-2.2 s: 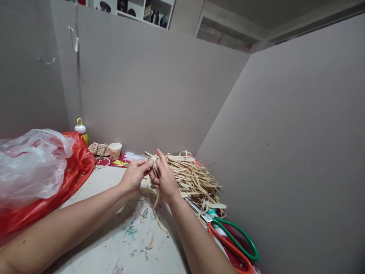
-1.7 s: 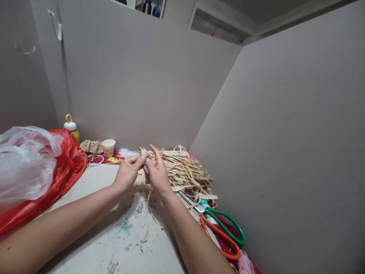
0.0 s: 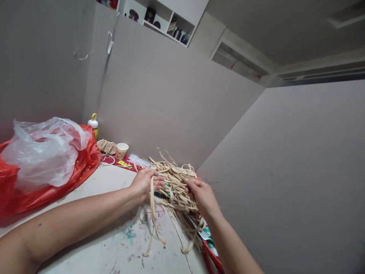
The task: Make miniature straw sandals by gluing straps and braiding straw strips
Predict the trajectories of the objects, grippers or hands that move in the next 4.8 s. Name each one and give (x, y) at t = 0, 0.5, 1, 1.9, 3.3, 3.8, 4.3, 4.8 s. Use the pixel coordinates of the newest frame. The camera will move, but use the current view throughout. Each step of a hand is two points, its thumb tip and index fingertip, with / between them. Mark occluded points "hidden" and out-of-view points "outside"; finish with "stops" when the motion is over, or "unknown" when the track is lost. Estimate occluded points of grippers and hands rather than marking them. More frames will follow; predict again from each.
bunch of straw strips for braiding: (152, 194) (149, 200) (152, 207) (154, 199) (161, 172) (163, 176) (165, 178) (165, 179)
left hand: (156, 172)/(156, 173) (151, 165)/(151, 169) (160, 173)/(158, 180) (162, 177)/(161, 184) (164, 162)/(160, 169) (167, 168)/(162, 177) (165, 170)/(161, 178) (165, 172)/(161, 180)
right hand: (184, 178)/(181, 184) (151, 207)/(153, 220) (161, 182)/(160, 183) (175, 178)/(175, 177) (168, 173)/(167, 171) (170, 172)/(168, 173) (174, 172)/(172, 170) (172, 173)/(169, 173)

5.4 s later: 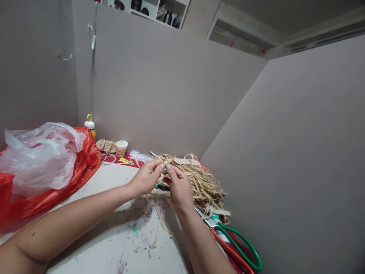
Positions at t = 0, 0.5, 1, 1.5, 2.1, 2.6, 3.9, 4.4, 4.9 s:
bunch of straw strips for braiding: (163, 174) (149, 191) (175, 173) (184, 181) (160, 182) (170, 180) (170, 176) (165, 173) (168, 176)
left hand: (168, 165)/(165, 174) (171, 169)/(167, 179) (175, 175)/(169, 184) (161, 165)/(163, 168) (169, 168)/(170, 172) (178, 172)/(168, 182) (176, 174)/(172, 181) (170, 174)/(162, 180) (170, 172)/(168, 178)
right hand: (167, 166)/(163, 165) (171, 166)/(166, 165) (192, 160)/(190, 162) (196, 161)/(192, 166) (171, 168)/(166, 172) (175, 170)/(176, 169) (174, 170)/(175, 174) (168, 171)/(168, 179) (181, 164)/(177, 177)

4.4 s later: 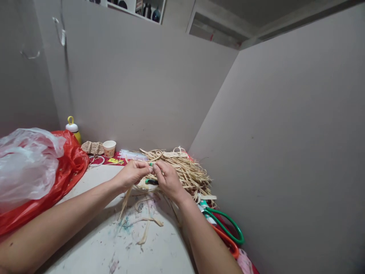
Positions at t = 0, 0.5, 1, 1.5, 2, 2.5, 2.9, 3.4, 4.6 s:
bunch of straw strips for braiding: (150, 169) (154, 171) (151, 171) (150, 167) (150, 169) (150, 167) (150, 167) (151, 167) (146, 177)
left hand: (155, 169)/(148, 176) (155, 167)/(154, 173) (152, 167)/(152, 163) (152, 163)/(150, 162) (153, 162)/(148, 166) (154, 163)/(149, 168) (152, 161)/(148, 167) (154, 164)/(152, 169) (153, 168)/(148, 171)
right hand: (153, 167)/(154, 174) (165, 158)/(163, 172) (153, 167)/(154, 169) (154, 168)/(155, 167) (154, 168)/(156, 168) (153, 166)/(153, 166) stops

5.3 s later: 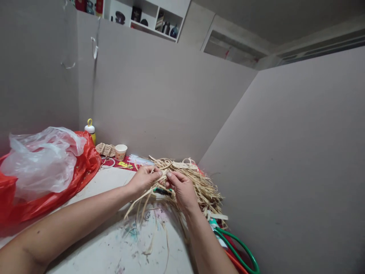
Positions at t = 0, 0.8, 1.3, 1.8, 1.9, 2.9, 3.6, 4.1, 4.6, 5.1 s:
bunch of straw strips for braiding: (159, 182) (159, 183) (161, 187) (162, 194) (162, 191) (179, 185) (168, 190) (166, 185) stops
left hand: (166, 173)/(162, 177) (165, 170)/(156, 178) (169, 179)/(160, 184) (169, 186)/(164, 186) (168, 189)/(164, 189) (150, 172)/(154, 167) (170, 186)/(166, 187) (168, 180)/(164, 180) (164, 177)/(167, 179) (167, 179)/(168, 188)
right hand: (167, 173)/(166, 176) (169, 174)/(169, 177) (166, 172)/(161, 175) (175, 168)/(175, 170) (168, 174)/(168, 171) (189, 170)/(189, 174) (170, 176)/(173, 184) (171, 175)/(173, 180) (168, 177)/(170, 184) (165, 178)/(169, 188)

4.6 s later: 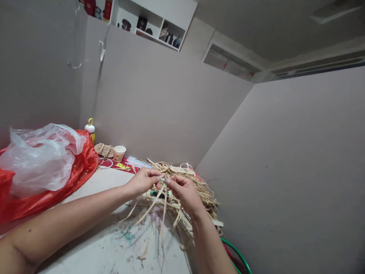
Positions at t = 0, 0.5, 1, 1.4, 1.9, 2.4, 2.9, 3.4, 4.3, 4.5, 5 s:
bunch of straw strips for braiding: (163, 188) (163, 190) (162, 195) (163, 194) (163, 193) (162, 184) (166, 179) (164, 181) (162, 180) (162, 180) (161, 187)
left hand: (162, 179)/(166, 182) (166, 182)/(167, 191) (160, 182)/(152, 187) (163, 176)/(156, 186) (166, 177)/(161, 188) (162, 167)/(158, 175) (161, 168)/(160, 177) (164, 177)/(165, 186) (163, 175)/(163, 184) (164, 174)/(163, 183) (167, 174)/(162, 185)
right hand: (167, 179)/(169, 187) (164, 181)/(167, 191) (160, 184)/(167, 195) (163, 181)/(164, 188) (162, 180)/(162, 189) (177, 173)/(165, 172) (175, 172)/(177, 174) (169, 174)/(170, 179) (164, 176)/(164, 176) (165, 177)/(163, 175) (167, 180)/(165, 179)

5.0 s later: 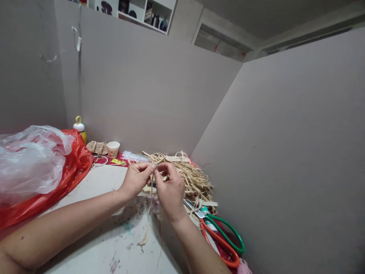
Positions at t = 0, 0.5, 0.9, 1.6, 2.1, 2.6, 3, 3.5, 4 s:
bunch of straw strips for braiding: (153, 178) (148, 183) (146, 186) (155, 180) (160, 169) (161, 167) (162, 169) (160, 171) (160, 173)
left hand: (158, 165)/(155, 176) (159, 167)/(154, 176) (157, 167)/(153, 174) (161, 162)/(159, 171) (162, 163)/(162, 173) (161, 163)/(161, 168) (163, 167)/(166, 171) (162, 167)/(164, 174) (158, 172)/(164, 178)
right hand: (159, 171)/(157, 170) (155, 174)/(154, 173) (153, 176)/(149, 173) (154, 169)/(156, 159) (164, 165)/(165, 167) (168, 165)/(165, 160) (166, 165)/(167, 164) (164, 165)/(160, 176) (162, 167)/(163, 182)

